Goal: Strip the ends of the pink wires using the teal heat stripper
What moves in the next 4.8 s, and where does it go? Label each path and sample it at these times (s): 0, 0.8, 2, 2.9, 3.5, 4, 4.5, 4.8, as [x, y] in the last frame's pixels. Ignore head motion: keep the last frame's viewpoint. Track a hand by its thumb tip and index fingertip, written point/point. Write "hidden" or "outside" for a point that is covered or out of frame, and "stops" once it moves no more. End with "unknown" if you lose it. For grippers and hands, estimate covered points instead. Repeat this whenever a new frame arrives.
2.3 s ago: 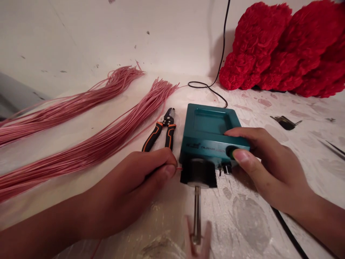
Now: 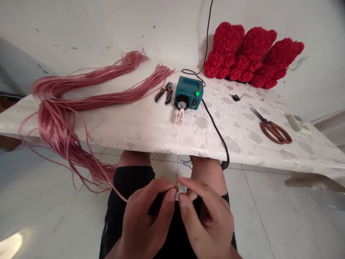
single pink wire: [120, 194] [125, 193] [125, 193] [127, 196] [127, 200] [128, 198] [131, 199] [132, 199]
left hand: [169, 190]/[178, 195] [174, 193]/[181, 205] [173, 197]/[184, 201] [179, 197]/[187, 201] [182, 200]/[187, 209] [185, 203]/[186, 218] [186, 211]/[188, 225] [186, 214]/[188, 229]
right hand: [185, 197]/[179, 182] [187, 198]/[181, 192] [193, 203]/[186, 205] [195, 204]/[192, 213] [198, 200]/[193, 208] [199, 205]/[200, 218] [202, 214]/[202, 222] [207, 215]/[213, 230]

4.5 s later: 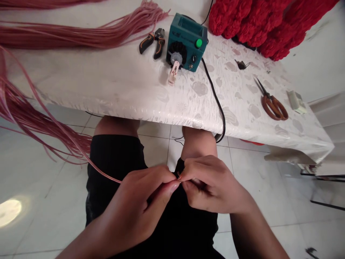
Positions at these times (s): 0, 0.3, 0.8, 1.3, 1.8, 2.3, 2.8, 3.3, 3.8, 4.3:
single pink wire: [99, 170] [102, 171] [101, 168] [100, 168] [99, 170] [97, 173] [94, 179] [96, 176] [100, 172] [102, 170]
left hand: [172, 181]/[173, 195] [171, 185]/[172, 199] [169, 188]/[175, 203] unknown
right hand: [190, 184]/[189, 192] [194, 185]/[200, 198] [196, 186]/[198, 200] [189, 186]/[177, 188] [191, 190]/[178, 180] [188, 189]/[188, 196] [186, 199]/[192, 208] [187, 203]/[201, 210] [190, 200]/[202, 208] [185, 200]/[180, 195]

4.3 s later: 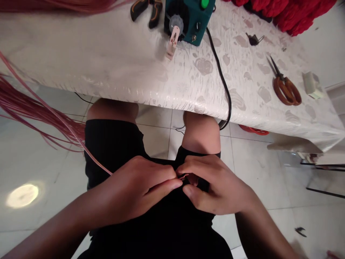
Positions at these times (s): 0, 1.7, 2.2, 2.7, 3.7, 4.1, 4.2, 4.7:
right hand: [184, 187]/[179, 181] [188, 176]/[181, 182] [196, 176]/[194, 188] [195, 178]/[200, 191] [186, 179]/[190, 190] [187, 177]/[184, 187] [188, 175]/[182, 185] [181, 179]/[182, 188]

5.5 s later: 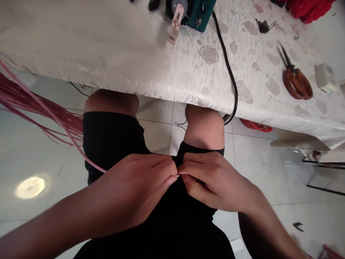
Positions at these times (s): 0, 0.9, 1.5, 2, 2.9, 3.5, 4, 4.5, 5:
single pink wire: [84, 155] [85, 159] [86, 157] [80, 157] [91, 148] [91, 135] hidden [68, 10] [65, 1]
left hand: [172, 177]/[166, 189] [173, 185]/[156, 200] [169, 184]/[158, 205] [164, 187]/[157, 205] [168, 186]/[159, 207] [169, 164]/[162, 182] [147, 50]/[141, 71] outside/[130, 2] outside/[136, 10]
right hand: [186, 176]/[183, 186] [190, 185]/[200, 193] [188, 185]/[199, 191] [187, 189]/[198, 196] [192, 188]/[201, 196] [192, 164]/[195, 175] [225, 72]/[213, 68] outside outside

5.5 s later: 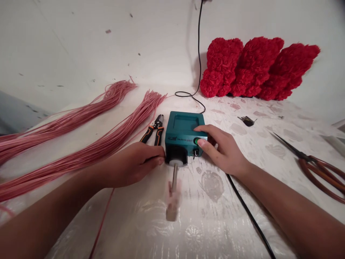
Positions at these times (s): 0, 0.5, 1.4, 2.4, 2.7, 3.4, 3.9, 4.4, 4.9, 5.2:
single pink wire: [106, 214] [108, 210] [105, 212] [98, 230] [107, 222] [105, 222] [107, 221] [108, 224] [110, 222] [112, 220]
left hand: [163, 159]/[156, 169] [162, 154]/[155, 166] [163, 152]/[156, 165] [161, 156]/[157, 166] [161, 154]/[157, 164] [160, 156]/[153, 164] [161, 155]/[156, 165] [161, 156]/[159, 165] stops

